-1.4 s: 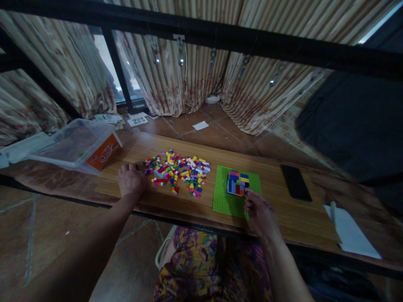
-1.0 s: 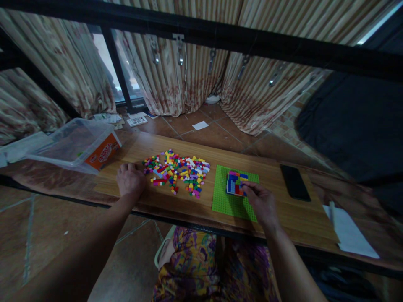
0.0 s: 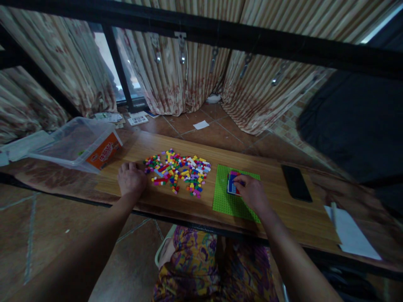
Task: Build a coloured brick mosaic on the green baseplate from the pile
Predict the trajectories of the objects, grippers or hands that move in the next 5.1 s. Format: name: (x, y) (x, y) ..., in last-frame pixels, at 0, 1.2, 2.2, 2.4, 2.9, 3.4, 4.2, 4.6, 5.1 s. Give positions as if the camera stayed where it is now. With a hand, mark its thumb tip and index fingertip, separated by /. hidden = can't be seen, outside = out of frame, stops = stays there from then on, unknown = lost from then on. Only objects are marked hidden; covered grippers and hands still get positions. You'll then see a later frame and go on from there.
right hand: (236, 183)/(232, 183) (236, 180)/(233, 184) (243, 184)/(242, 182) (238, 182)/(236, 182) (237, 182)/(234, 183) (238, 183)/(233, 180) (237, 183)/(235, 182) (240, 183)/(238, 179) (239, 179)/(241, 175)

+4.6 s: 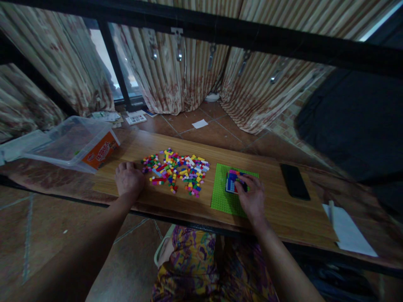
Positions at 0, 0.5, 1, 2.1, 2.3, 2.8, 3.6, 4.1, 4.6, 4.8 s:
right hand: (238, 182)/(237, 178) (238, 178)/(239, 174) (238, 178)/(239, 174) (254, 181)/(251, 177) (250, 188)/(247, 184) (193, 191)/(189, 191) (201, 185)/(195, 186) (196, 184)/(191, 185) (190, 185)/(187, 186) (194, 184)/(192, 184)

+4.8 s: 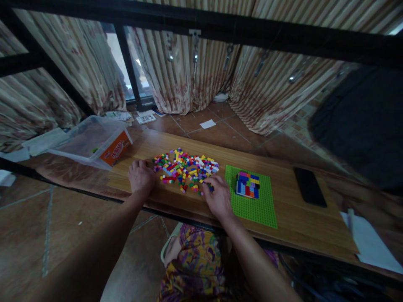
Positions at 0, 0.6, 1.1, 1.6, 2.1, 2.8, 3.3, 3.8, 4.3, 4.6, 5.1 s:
small yellow brick: hidden (213, 183) (223, 200) hidden hidden hidden (220, 228) (216, 221) (217, 216) (222, 199) (239, 180)
left hand: (148, 167)/(147, 164) (147, 168)/(146, 164) (144, 170)/(141, 165) (232, 228)/(229, 227) (257, 253)/(248, 250) (234, 238)/(229, 235) (224, 230)/(221, 229) (220, 224)/(217, 220) (221, 218)/(218, 215) (224, 202)/(223, 202) (238, 181)/(242, 180)
right hand: (204, 184)/(201, 183) (215, 185)/(216, 182) (226, 202)/(224, 199) (232, 229)/(228, 227) (254, 253)/(250, 246) (249, 184)/(243, 185) (244, 183)/(239, 184) (250, 181)/(245, 183) (244, 178)/(245, 175) (243, 178)/(245, 175) (261, 184)/(257, 183)

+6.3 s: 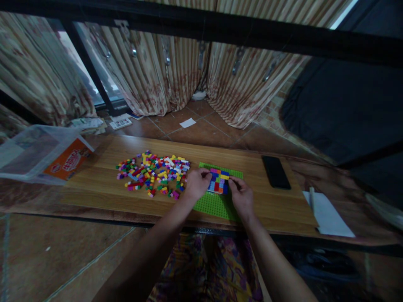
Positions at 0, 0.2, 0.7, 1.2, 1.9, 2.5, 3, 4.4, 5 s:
left hand: (210, 174)/(213, 175) (209, 174)/(212, 174) (207, 174)/(209, 173) (170, 189)/(174, 187) (182, 181)/(182, 183) (203, 177)/(206, 176) (203, 177)/(206, 176) (179, 188)/(175, 188) (161, 199)/(163, 192)
right hand: (230, 180)/(228, 178) (230, 180)/(228, 179) (239, 182)/(236, 179) (230, 185)/(230, 177) stops

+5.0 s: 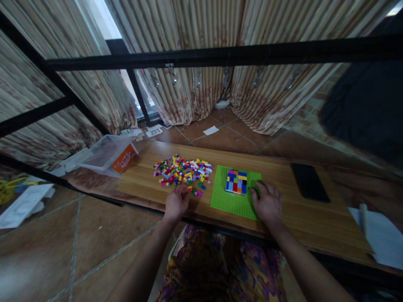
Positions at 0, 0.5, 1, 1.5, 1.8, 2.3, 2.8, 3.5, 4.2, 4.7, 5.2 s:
small dark blue brick: hidden hidden (213, 184) (224, 183) (225, 183) (233, 184) (231, 183) (231, 179) stops
left hand: (187, 195)/(188, 189) (203, 189)/(206, 188) (214, 187)/(216, 185) (221, 185)/(225, 182) (223, 186)/(226, 183) (231, 186)/(238, 186) (227, 186)/(233, 183) (191, 185)/(196, 183) (204, 183)/(205, 181) (216, 183)/(217, 180) (236, 187)/(242, 184)

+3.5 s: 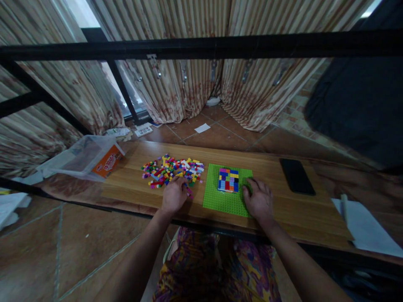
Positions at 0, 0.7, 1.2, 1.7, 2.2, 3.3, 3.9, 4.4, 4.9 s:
small yellow brick: hidden hidden (208, 180) hidden hidden hidden hidden (231, 184) (231, 184)
left hand: (182, 186)/(188, 183) (196, 183)/(197, 181) (208, 183)/(209, 180) (228, 186)/(234, 183) (232, 184)/(235, 183) (235, 185)/(233, 187) (234, 185)/(234, 184) (178, 163)/(181, 161) (188, 161)/(191, 159)

